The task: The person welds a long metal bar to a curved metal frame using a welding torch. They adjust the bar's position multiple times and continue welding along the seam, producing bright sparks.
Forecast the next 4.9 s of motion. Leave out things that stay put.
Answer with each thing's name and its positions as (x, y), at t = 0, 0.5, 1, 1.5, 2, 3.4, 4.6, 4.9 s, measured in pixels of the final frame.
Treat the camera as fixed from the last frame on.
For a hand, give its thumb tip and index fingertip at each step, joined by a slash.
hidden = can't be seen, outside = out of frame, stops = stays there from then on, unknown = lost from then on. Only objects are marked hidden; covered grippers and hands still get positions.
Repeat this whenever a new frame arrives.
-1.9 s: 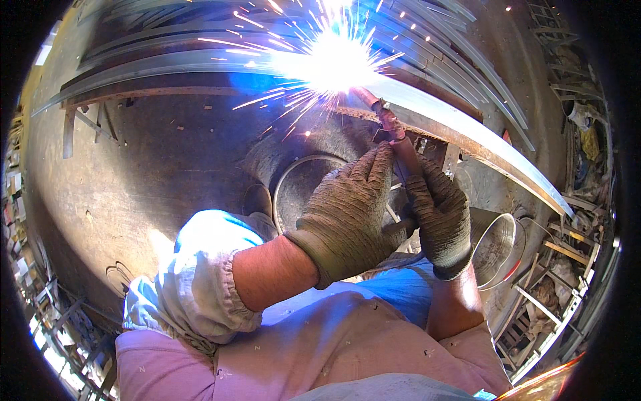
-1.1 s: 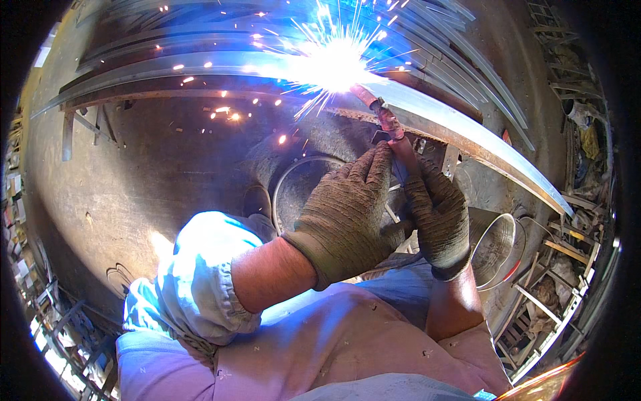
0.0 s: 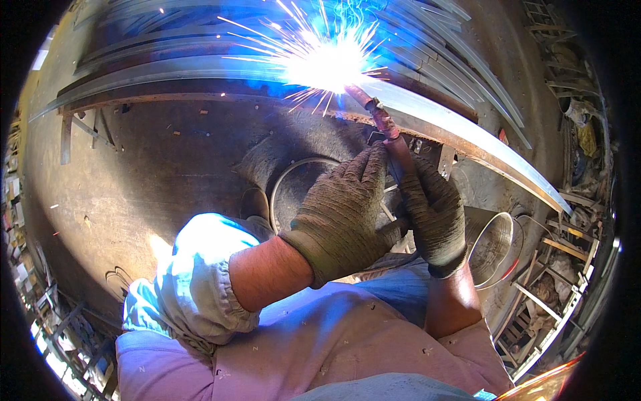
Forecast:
welding torch: (391, 130) (392, 130) (392, 128) (392, 127) (391, 125) (391, 125) (457, 161) (467, 184)
left hand: (395, 221)/(379, 142) (394, 218)/(378, 138) (398, 221)/(383, 139) (402, 221)/(378, 142) (404, 219)/(381, 137) (397, 216)/(379, 140) (223, 72)/(229, 42) (222, 61)/(228, 40)
right hand: (394, 182)/(398, 146) (400, 175)/(396, 150) (401, 176)/(397, 152) (404, 172)/(400, 148) (401, 167)/(396, 150) (400, 167)/(393, 151) (453, 203)/(452, 174) (463, 225)/(459, 198)

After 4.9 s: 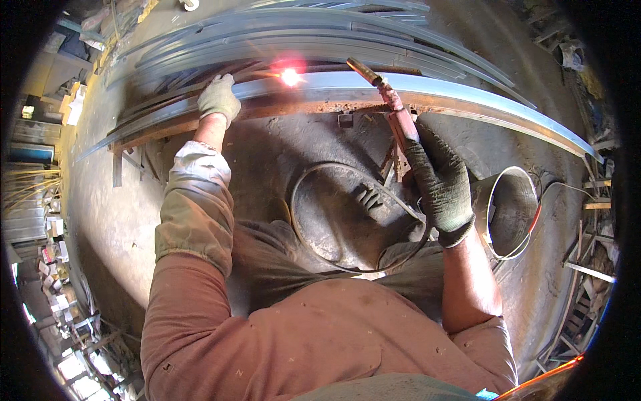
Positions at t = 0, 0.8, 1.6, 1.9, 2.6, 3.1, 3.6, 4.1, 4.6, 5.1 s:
welding torch: (399, 111) (388, 109) (372, 112) (370, 112) (364, 113) (355, 112) stops
long silver square metal bar: (298, 81) (316, 90) (314, 85) (314, 86) (305, 86) stops
left hand: (228, 96)/(229, 82) (245, 104)/(247, 92) (260, 104)/(254, 81) (260, 103)/(253, 82) (275, 106)/(262, 78) (347, 172)/(343, 112) stops
right hand: (409, 145)/(405, 130) (396, 142)/(396, 132) (379, 140)/(383, 132) (378, 138)/(382, 131) (371, 137)/(378, 130) (366, 137)/(371, 132) stops

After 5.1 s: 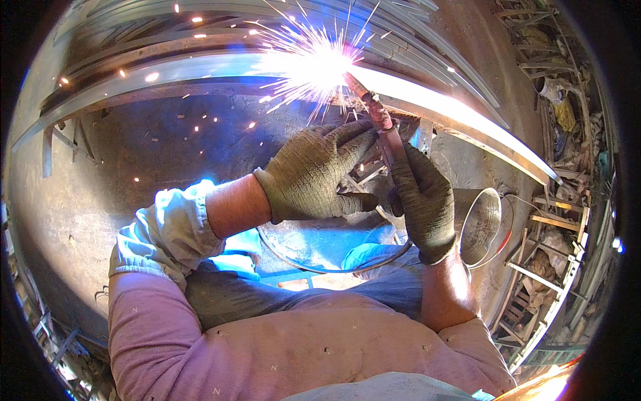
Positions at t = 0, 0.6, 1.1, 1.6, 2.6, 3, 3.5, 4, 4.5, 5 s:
welding torch: (386, 127) (384, 129) (384, 130) (382, 131) (382, 133) (380, 135) stops
left hand: (366, 202)/(378, 123) (361, 201)/(377, 126) (364, 204)/(381, 127) (362, 205)/(377, 130) (362, 205)/(377, 131) (366, 211)/(381, 133) (361, 208)/(377, 136) (361, 210)/(375, 139) (363, 209)/(379, 137) (365, 211)/(374, 141)

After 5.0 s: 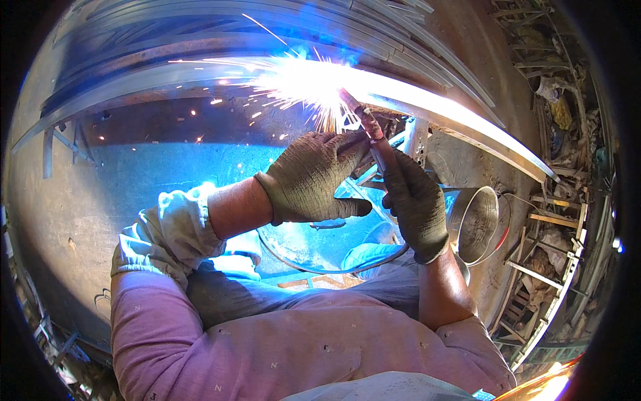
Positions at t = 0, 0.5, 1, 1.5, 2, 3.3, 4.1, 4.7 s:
welding torch: (377, 137) (376, 137) (424, 121) (420, 125) (415, 125) (391, 125) (389, 124) (384, 123)
left hand: (363, 208)/(371, 140) (363, 202)/(374, 140) (284, 96)/(283, 45) (252, 81)/(238, 47) (256, 80)/(233, 51) (262, 57)/(236, 49) (243, 76)/(238, 43) (226, 73)/(221, 39)
right hand: (385, 166)/(385, 152) (386, 165)/(383, 151) (430, 157)/(423, 145) (426, 160)/(419, 148) (420, 157)/(413, 148) (399, 156)/(398, 145) (398, 158)/(396, 146) (392, 156)/(393, 142)

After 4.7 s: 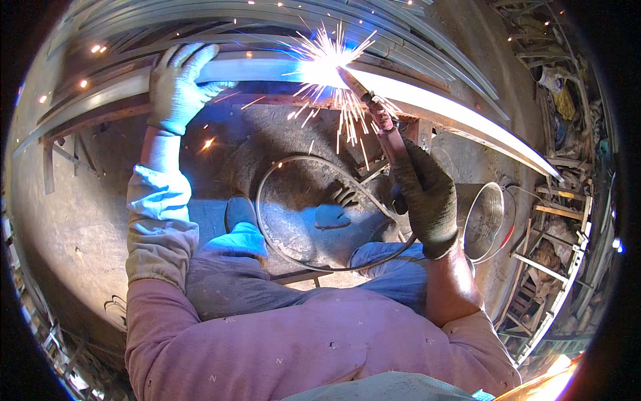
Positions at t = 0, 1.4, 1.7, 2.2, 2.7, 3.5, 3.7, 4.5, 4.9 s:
left hand: (221, 80)/(213, 45) (193, 83)/(175, 52) stops

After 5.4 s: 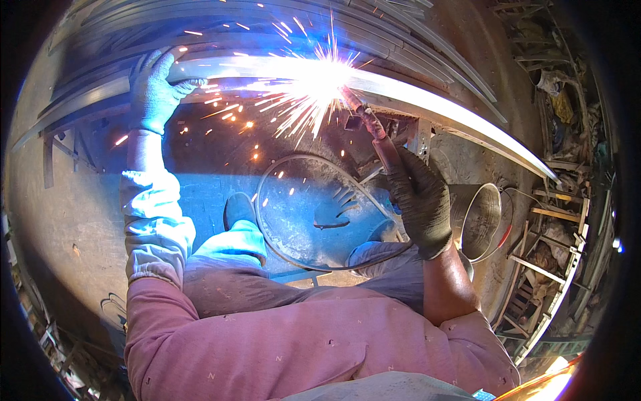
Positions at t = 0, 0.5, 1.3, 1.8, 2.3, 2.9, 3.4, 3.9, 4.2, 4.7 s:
welding torch: (380, 136) (378, 138) (377, 139) (385, 137) (396, 134) (409, 131) (397, 131) stops
left hand: (192, 78)/(181, 48) (198, 79)/(181, 48) (198, 80)/(180, 49) (198, 78)/(183, 49) (201, 87)/(186, 56) (204, 76)/(191, 52) (204, 71)/(192, 56) (205, 69)/(192, 58) (201, 70)/(192, 59) (198, 62)/(192, 54)
right hand: (389, 168)/(390, 150) (389, 169)/(391, 151) (388, 171)/(390, 151) (393, 170)/(396, 149) (405, 167)/(403, 153) (415, 163)/(414, 152) (405, 163)/(404, 147) stops

